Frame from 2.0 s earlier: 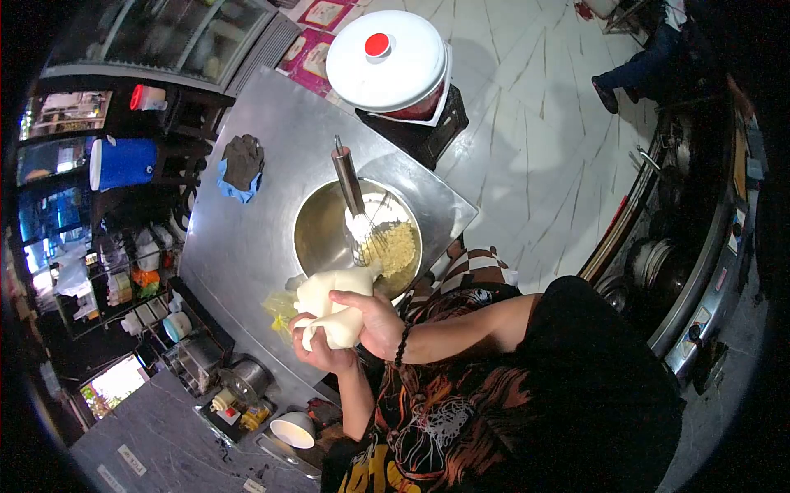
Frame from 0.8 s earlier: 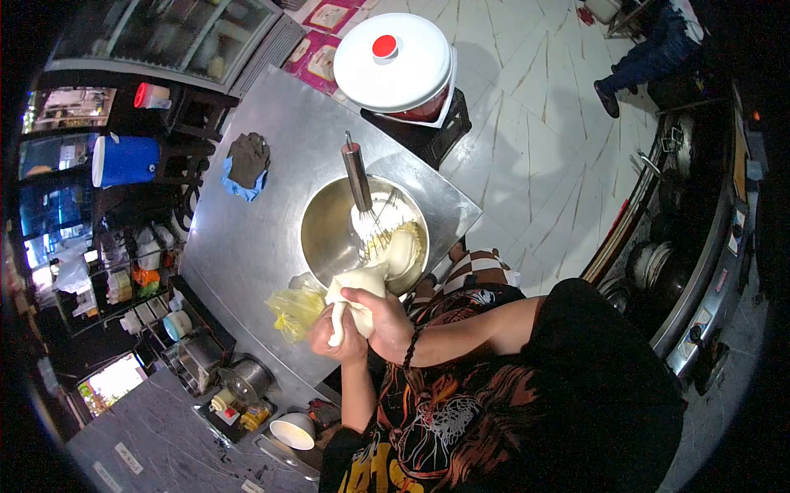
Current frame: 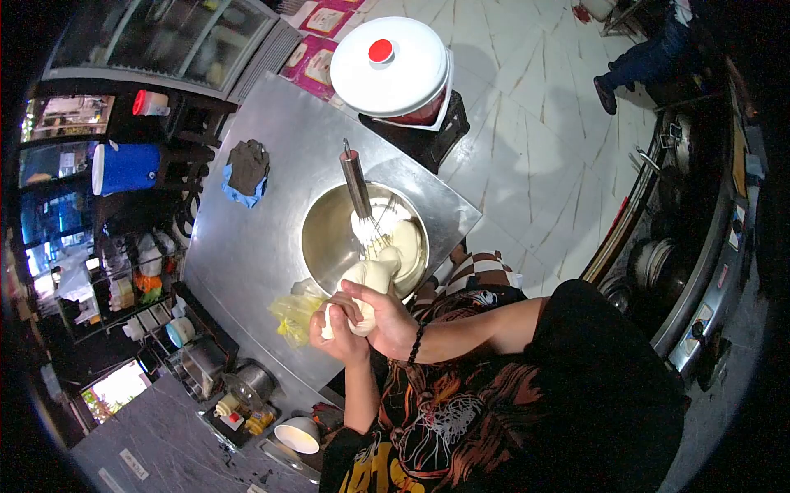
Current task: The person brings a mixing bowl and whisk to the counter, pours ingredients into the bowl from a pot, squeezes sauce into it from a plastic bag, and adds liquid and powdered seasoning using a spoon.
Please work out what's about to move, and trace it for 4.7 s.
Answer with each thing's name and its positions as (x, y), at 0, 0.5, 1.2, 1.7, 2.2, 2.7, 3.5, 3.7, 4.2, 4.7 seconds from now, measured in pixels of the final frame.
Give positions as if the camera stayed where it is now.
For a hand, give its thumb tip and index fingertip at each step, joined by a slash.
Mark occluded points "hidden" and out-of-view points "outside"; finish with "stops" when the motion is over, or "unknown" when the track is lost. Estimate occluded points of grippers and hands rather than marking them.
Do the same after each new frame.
clear plastic bag of white sauce: (360, 293) (361, 293) (364, 295) (363, 288) (367, 281) (368, 280) (363, 277) (364, 277) (362, 275) (354, 282)
left hand: (333, 306)/(342, 319) (348, 297)/(355, 319) (346, 307)/(357, 324) (321, 313)/(331, 311) (316, 307)/(337, 305) (330, 316)/(350, 328) (343, 329)/(357, 337) (341, 330)/(356, 341) (334, 334)/(357, 332) (276, 289)/(316, 306)
right hand: (349, 285)/(348, 281) (347, 286)/(345, 285) (347, 287)/(342, 279) (344, 284)/(340, 269) (345, 274)/(342, 266) (347, 284)/(344, 266) (342, 282)/(331, 272) (345, 285)/(333, 275) (341, 270)/(332, 271) (348, 271)/(335, 278)

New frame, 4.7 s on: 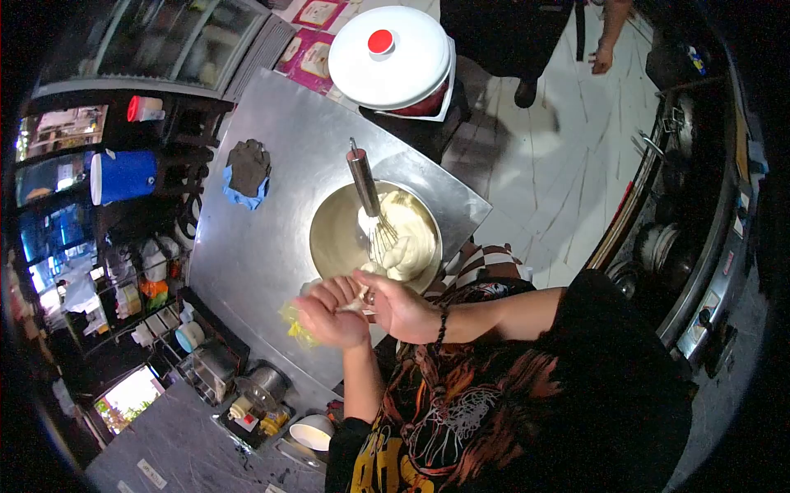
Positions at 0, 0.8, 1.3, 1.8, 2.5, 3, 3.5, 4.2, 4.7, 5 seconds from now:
clear plastic bag of white sauce: (368, 286) (367, 249) (371, 241) (380, 230) hidden hidden hidden (390, 214) (410, 217) (402, 228)
left hand: (289, 301)/(331, 314) (285, 250)/(320, 272) (255, 241)/(292, 258) (247, 245)/(286, 261) (278, 218)/(315, 241) (276, 207)/(319, 232) (284, 202)/(320, 227) (286, 220)/(312, 248) (294, 204)/(324, 233) (286, 227)/(316, 253)
right hand: (360, 274)/(347, 281) (359, 282)/(357, 272) (358, 266)/(358, 264) (363, 266)/(366, 269) (362, 269)/(357, 261) (365, 262)/(346, 258) (376, 276)/(362, 267) (383, 256)/(371, 250) (380, 265)/(380, 255) (383, 285)/(376, 271)

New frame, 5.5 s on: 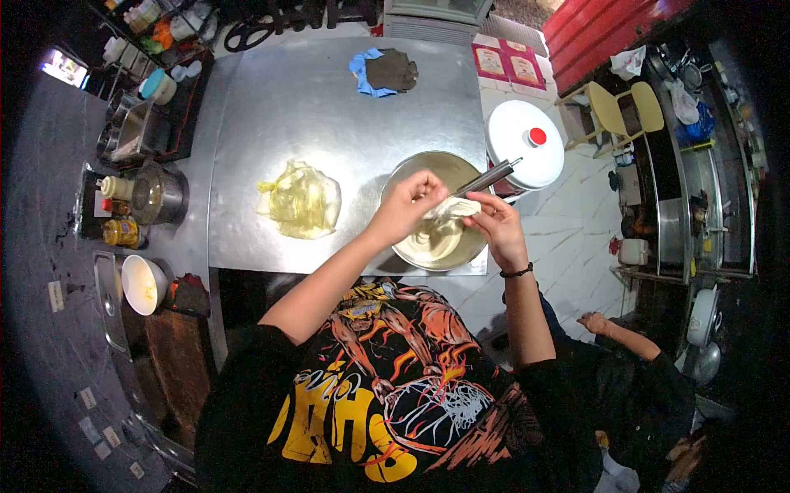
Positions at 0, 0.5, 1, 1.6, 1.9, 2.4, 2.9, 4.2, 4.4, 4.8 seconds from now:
clear plastic bag of white sauce: (453, 208) (476, 210) (310, 196) (324, 190) (300, 197) stops
small bottle with red cap: (116, 207) (116, 207) (116, 207) (112, 206) (105, 207) (140, 228) (283, 251) (464, 256) (476, 240) (487, 243)
left hand: (444, 186)/(439, 195) (342, 192)/(338, 185) (223, 219)/(220, 211) (106, 202)/(99, 201) (102, 203)/(96, 204) (126, 231)/(118, 212) (253, 272)/(247, 235) (330, 256)/(323, 234) (332, 259)/(324, 238) (362, 261)/(360, 232)
right hand: (470, 213)/(466, 195) (489, 204)/(480, 190) (274, 195)/(258, 192) (258, 198)/(255, 181) (222, 195)/(219, 178) (162, 236)/(150, 200) (285, 271)/(299, 233) (486, 280)/(480, 245) (491, 273)/(487, 239) (490, 277)/(496, 237)

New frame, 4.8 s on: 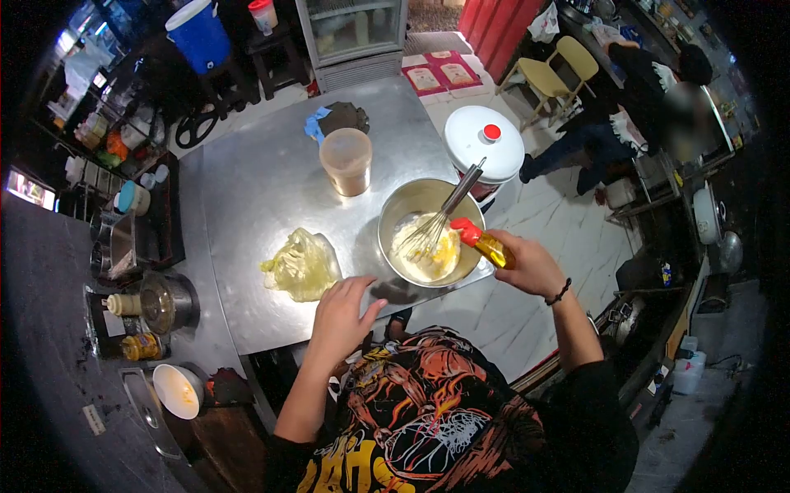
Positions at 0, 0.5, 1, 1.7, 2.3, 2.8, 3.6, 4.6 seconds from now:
small bottle with red cap: (484, 243) (480, 257) (362, 256) (122, 327) (129, 325) stops
clear plastic jar of orange powder: (347, 164) (347, 164) (347, 164) (347, 164) (347, 164) (347, 164) (319, 236) (245, 314)
round translucent jar lid: (346, 150) (346, 150) (346, 150) (346, 150) (346, 150) (346, 150) (330, 200) (243, 311)
left hand: (383, 298)/(372, 274) (439, 266)/(465, 223) (335, 271)/(326, 235) (115, 326)/(108, 323) (145, 357)/(139, 352) (237, 387)/(225, 377) (264, 260)/(281, 227) (222, 288)/(256, 278)
right hand: (498, 270)/(489, 234) (475, 277)/(483, 237) (369, 278)/(356, 232) (219, 348)/(196, 322) (235, 396)/(222, 388) (247, 255)/(236, 235) (306, 236)/(308, 165) (286, 342)/(232, 340)

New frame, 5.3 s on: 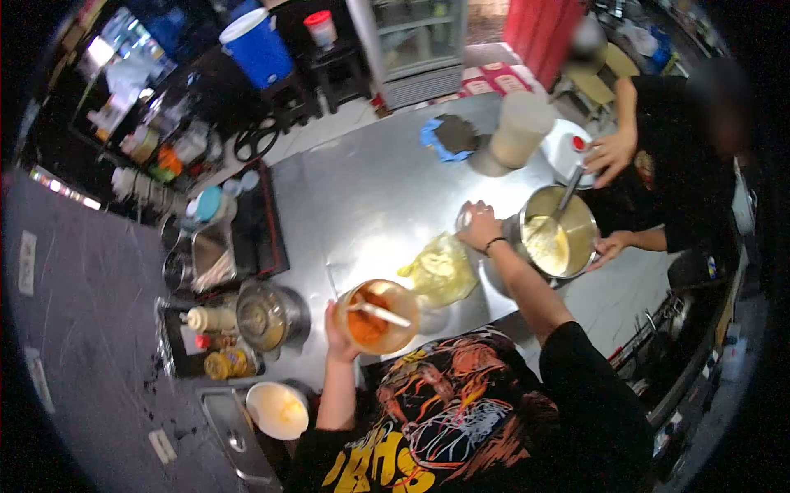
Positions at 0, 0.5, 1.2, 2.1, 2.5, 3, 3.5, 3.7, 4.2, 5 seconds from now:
clear plastic jar of orange powder: (377, 317) (396, 300) (420, 297) (488, 276) (500, 274) (486, 272) (478, 272) (479, 273) (511, 286) (491, 268)
white plastic spoon: (380, 313) (411, 298) (468, 290) (561, 273) (570, 251) (594, 231) (594, 248) (599, 238) (564, 260) (574, 244)
left hand: (327, 298)/(361, 285) (348, 284)/(378, 264) (372, 282)/(403, 256) (466, 273)/(463, 237) (477, 274)/(475, 242) (460, 281)/(460, 253) (448, 287)/(454, 258) (449, 286)/(457, 257) (493, 276)/(485, 250) (470, 269)/(468, 246)
right hand: (458, 233)/(468, 198) (439, 310)/(436, 301) (484, 297)/(484, 288) (558, 276)/(556, 276) (585, 234)/(578, 241) (613, 223)/(610, 228) (609, 255)/(608, 248) (612, 247)/(612, 240) (575, 267)/(573, 258) (595, 231)/(590, 237)

